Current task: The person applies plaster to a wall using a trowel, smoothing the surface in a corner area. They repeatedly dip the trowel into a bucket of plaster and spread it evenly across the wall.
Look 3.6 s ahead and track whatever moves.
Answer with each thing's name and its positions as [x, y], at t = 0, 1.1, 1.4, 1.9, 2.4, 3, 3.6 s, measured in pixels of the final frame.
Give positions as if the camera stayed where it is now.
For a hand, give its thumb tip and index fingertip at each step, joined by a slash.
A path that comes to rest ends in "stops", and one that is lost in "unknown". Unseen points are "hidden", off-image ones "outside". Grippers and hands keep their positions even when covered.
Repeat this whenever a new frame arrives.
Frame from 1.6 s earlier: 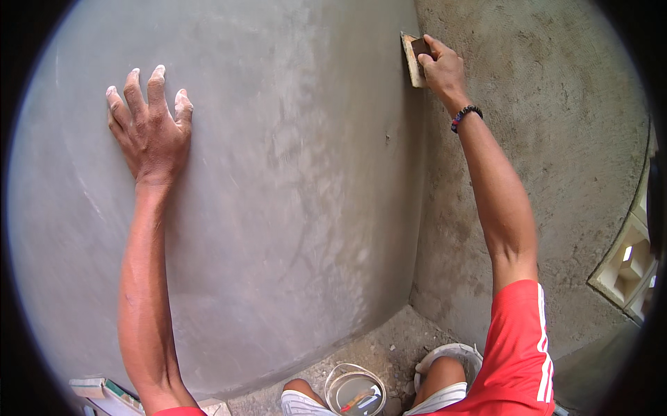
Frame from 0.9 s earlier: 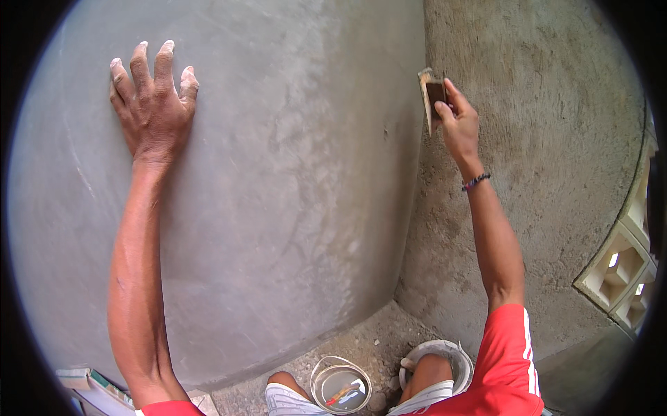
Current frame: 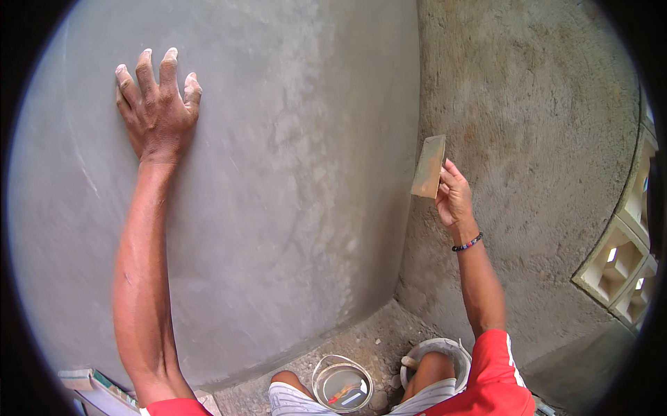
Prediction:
small wooden plastering trowel: [428, 166] [405, 137] [399, 248] [398, 111] [393, 136] [393, 251] [388, 276]
right hand: [439, 167]/[436, 155] [411, 142]/[421, 123] [402, 247]/[413, 232] [405, 118]/[412, 97] [397, 149]/[406, 129] [396, 251]/[394, 236] [394, 276]/[391, 264]

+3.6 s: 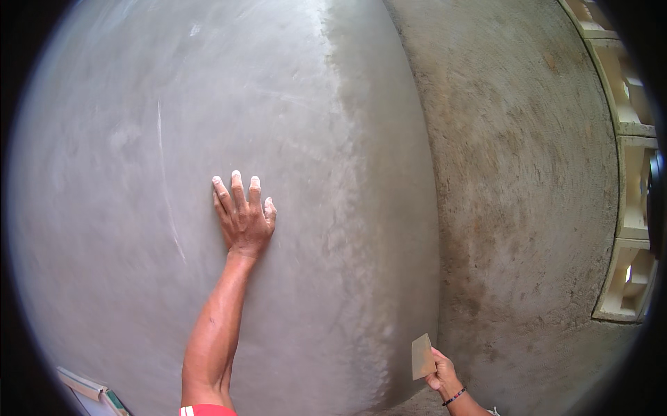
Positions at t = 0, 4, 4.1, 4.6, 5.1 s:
small wooden plastering trowel: [422, 357] [414, 186] [407, 85] outside [382, 32]
left hand: [263, 202]/[252, 179] [278, 191]/[279, 167] [258, 74]/[260, 60] outside outside
right hand: [427, 356]/[425, 347] [418, 181]/[424, 182] [411, 79]/[418, 82] outside [388, 25]/[390, 17]

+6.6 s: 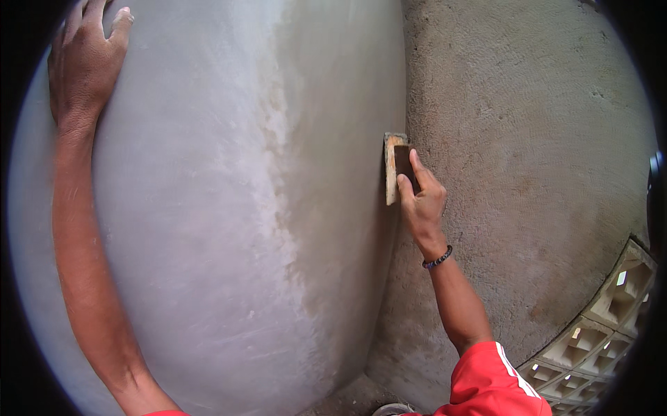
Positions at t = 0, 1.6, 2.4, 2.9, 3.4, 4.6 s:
small wooden plastering trowel: [397, 167] [383, 59] [423, 15] [381, 127] [423, 185] outside
right hand: [401, 165]/[410, 139] [396, 57]/[401, 32] [424, 17]/outside [389, 138]/[401, 109] [441, 195]/[426, 172] outside

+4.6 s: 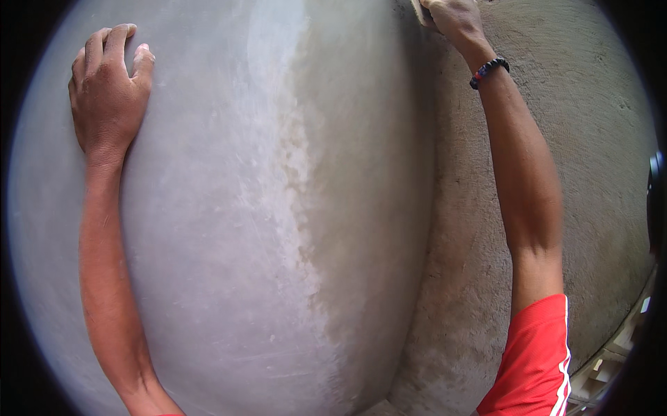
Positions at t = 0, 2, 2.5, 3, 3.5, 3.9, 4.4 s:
small wooden plastering trowel: [423, 12] [419, 76] [417, 304] [423, 291] [439, 331] [451, 193] [402, 310]
right hand: outside [425, 68]/[433, 43] [426, 306]/[434, 287] [431, 301]/[441, 277] [443, 337]/[452, 317] [457, 208]/[472, 176] [401, 321]/[413, 307]

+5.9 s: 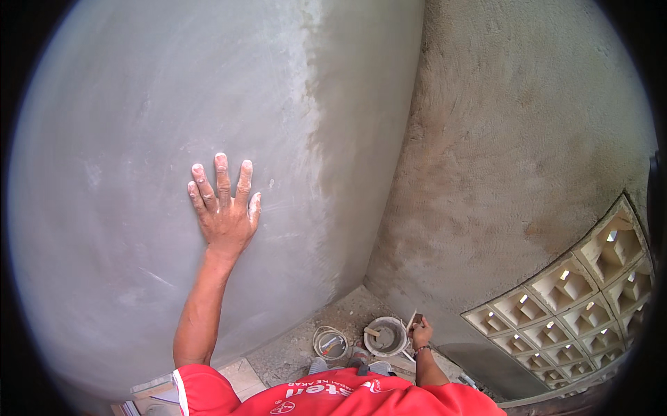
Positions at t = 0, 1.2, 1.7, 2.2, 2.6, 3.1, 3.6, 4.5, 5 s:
small wooden plastering trowel: [414, 321] [393, 347] [406, 355] [398, 336] [377, 304] [395, 310] [391, 313] [371, 315] [366, 313]
right hand: [413, 325]/[421, 317] [401, 346]/[397, 344] [412, 354]/[408, 352] [403, 336]/[397, 335] [387, 307]/[378, 301] [395, 317]/[383, 311] [395, 317]/[383, 310] [380, 318]/[367, 312] [376, 316]/[363, 310]

